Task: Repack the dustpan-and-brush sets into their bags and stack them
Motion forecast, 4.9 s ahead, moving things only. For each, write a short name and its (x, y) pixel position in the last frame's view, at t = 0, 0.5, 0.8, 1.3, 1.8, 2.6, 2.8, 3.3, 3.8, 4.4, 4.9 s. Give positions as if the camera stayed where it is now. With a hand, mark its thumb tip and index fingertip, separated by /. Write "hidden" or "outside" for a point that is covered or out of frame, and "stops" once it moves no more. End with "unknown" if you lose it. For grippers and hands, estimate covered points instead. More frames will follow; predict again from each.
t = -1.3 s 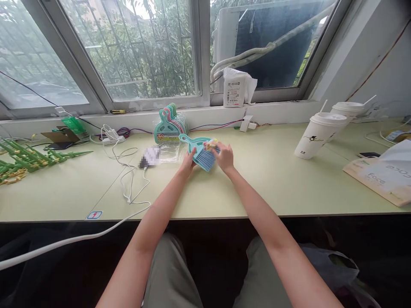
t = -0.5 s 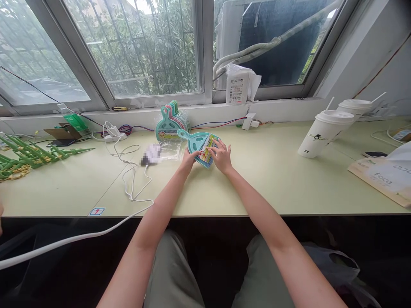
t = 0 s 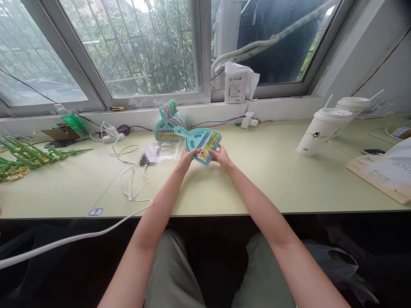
teal dustpan-and-brush set: (202, 143) (207, 146) (205, 154) (202, 148) (206, 140) (212, 133) (208, 135) (202, 135) (211, 134) (205, 131) (211, 129)
colorful paper label: (208, 146) (215, 146) (213, 152) (209, 147) (214, 142) (220, 138) (215, 140) (211, 141) (216, 146) (212, 142) (215, 142)
clear plastic bag: (168, 151) (170, 151) (174, 148) (180, 136) (181, 128) (201, 125) (197, 125) (196, 128) (206, 126) (201, 124) (208, 122)
left hand: (201, 149)/(196, 141) (182, 153)/(176, 146) (180, 152)/(182, 150) (187, 148)/(190, 143) (182, 138)/(171, 135) (208, 147)/(213, 144) (202, 143)/(203, 136) (198, 143)/(183, 134) (206, 148)/(190, 135) (200, 146)/(184, 134) (201, 144)/(197, 135)
right hand: (208, 148)/(211, 145) (214, 150)/(217, 147) (213, 155)/(215, 151) (210, 150)/(212, 147) (211, 146)/(213, 145) (216, 141)/(219, 140) (212, 142)/(215, 141) (207, 145)/(211, 144) (225, 136)/(224, 136) (215, 141)/(215, 137) (215, 140)/(220, 138)

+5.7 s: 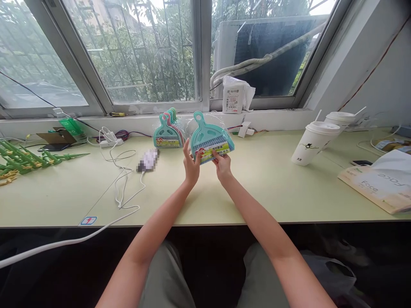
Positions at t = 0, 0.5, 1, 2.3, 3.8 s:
left hand: (202, 151)/(188, 139) (203, 154)/(201, 148) (198, 154)/(201, 152) (205, 155)/(203, 148) (203, 156)/(203, 149)
right hand: (213, 150)/(217, 149) (216, 149)/(220, 148) (213, 150)/(217, 149) (224, 144)/(224, 147) (215, 151)/(214, 151)

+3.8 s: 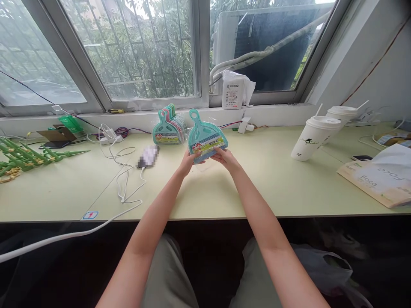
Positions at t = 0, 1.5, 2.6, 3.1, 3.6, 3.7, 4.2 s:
teal dustpan-and-brush set: (205, 139) (201, 152) (204, 139) (208, 124) stops
colorful paper label: (207, 146) (203, 156) (205, 146) (209, 130) stops
clear plastic bag: (205, 138) (200, 152) (204, 139) (208, 124) stops
left hand: (202, 151)/(202, 145) (196, 159)/(197, 155) (189, 148)/(186, 147) (182, 147)/(186, 149) (182, 149)/(186, 149) (181, 148)/(185, 149) (168, 148)/(171, 146)
right hand: (213, 146)/(213, 147) (212, 155)/(211, 155) (215, 146)/(216, 145) (216, 132)/(219, 129) (216, 129)/(223, 125) (212, 128)/(217, 125) (174, 138)/(178, 136)

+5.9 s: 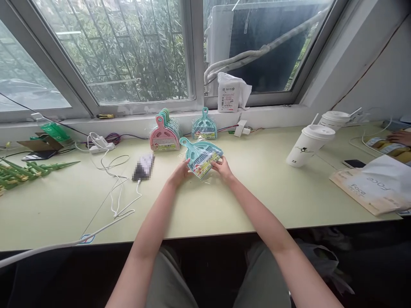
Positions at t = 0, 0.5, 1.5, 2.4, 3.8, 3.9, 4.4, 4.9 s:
teal dustpan: (202, 157) (200, 164) (209, 167) (207, 166) (219, 176) stops
teal brush with blue bristles: (201, 156) (199, 162) (208, 166) hidden (217, 180) (216, 178) stops
colorful paper label: (206, 165) (206, 169) (246, 151) (249, 159) stops
clear plastic bag: (201, 162) (181, 162) (166, 157) stops
left hand: (191, 160)/(194, 158) (167, 156)/(170, 154) (196, 159)/(199, 160) (196, 163)/(200, 160) (201, 171)/(207, 166) (204, 172)/(209, 168) (200, 172)/(204, 171) (199, 174)/(204, 173)
right hand: (210, 160)/(216, 156) (209, 162)/(211, 159) (249, 148)/(239, 159) unknown

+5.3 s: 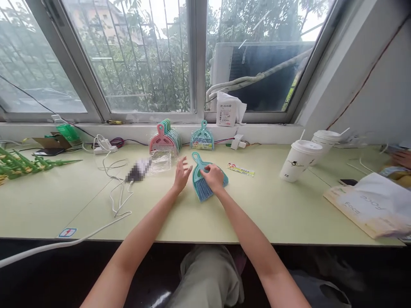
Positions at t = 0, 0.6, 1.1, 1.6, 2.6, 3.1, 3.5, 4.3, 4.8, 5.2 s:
teal dustpan: (209, 179) (193, 169) (189, 167) (198, 168) (201, 167) (201, 171) (196, 173) (197, 167) (193, 167) (203, 162)
teal brush with blue bristles: (204, 181) (192, 169) (189, 166) (195, 165) (199, 166) (200, 170) (194, 172) (196, 166) (192, 165) (202, 160)
colorful paper label: (241, 170) (236, 171) (220, 173) (200, 168) (206, 170) (207, 173) (201, 176) (200, 171) (198, 171) (206, 167)
clear plastic bag: (161, 162) (161, 162) (161, 162) (161, 162) (161, 165) (166, 164) (163, 167) (183, 152) (177, 148) (177, 146)
left hand: (192, 167)/(192, 160) (188, 169)/(185, 165) (184, 168)/(181, 165) (194, 169)/(192, 167) (172, 166)/(172, 161) (175, 173)/(178, 170) (174, 172)/(180, 170) (186, 170)/(190, 168) (178, 159)/(177, 155) (179, 162)/(171, 152)
right hand: (202, 170)/(204, 171) (222, 169)/(224, 168) (219, 171)/(219, 169) (194, 172)/(197, 162) (206, 170)/(208, 167) (206, 173)/(208, 169) (201, 174)/(204, 170) (201, 170)/(204, 167) (198, 170)/(201, 169) (206, 167)/(209, 165)

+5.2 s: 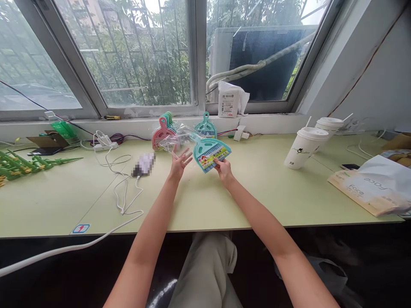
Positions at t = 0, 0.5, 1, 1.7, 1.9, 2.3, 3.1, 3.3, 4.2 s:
teal dustpan: (210, 153) (207, 150) (209, 147) (208, 149) (208, 147) (209, 147) (197, 152) (198, 155) (206, 159)
teal brush with blue bristles: (209, 151) (207, 149) (209, 147) (208, 149) (207, 146) (208, 146) (196, 150) (197, 153) (206, 157)
colorful paper label: (214, 158) (212, 157) (214, 156) (213, 156) (213, 155) (213, 156) (201, 157) (202, 160) (208, 165)
clear plastic bag: (183, 138) (201, 142) (204, 142) (206, 147) (207, 146) (208, 147) (196, 152) (196, 155) (205, 160)
left hand: (187, 154)/(177, 144) (200, 157)/(201, 153) (204, 158)/(207, 155) (205, 161)/(203, 155) (205, 161)/(203, 154) (205, 162)/(203, 154) (191, 159)/(193, 157) (193, 161)/(195, 160) (202, 166)/(194, 156)

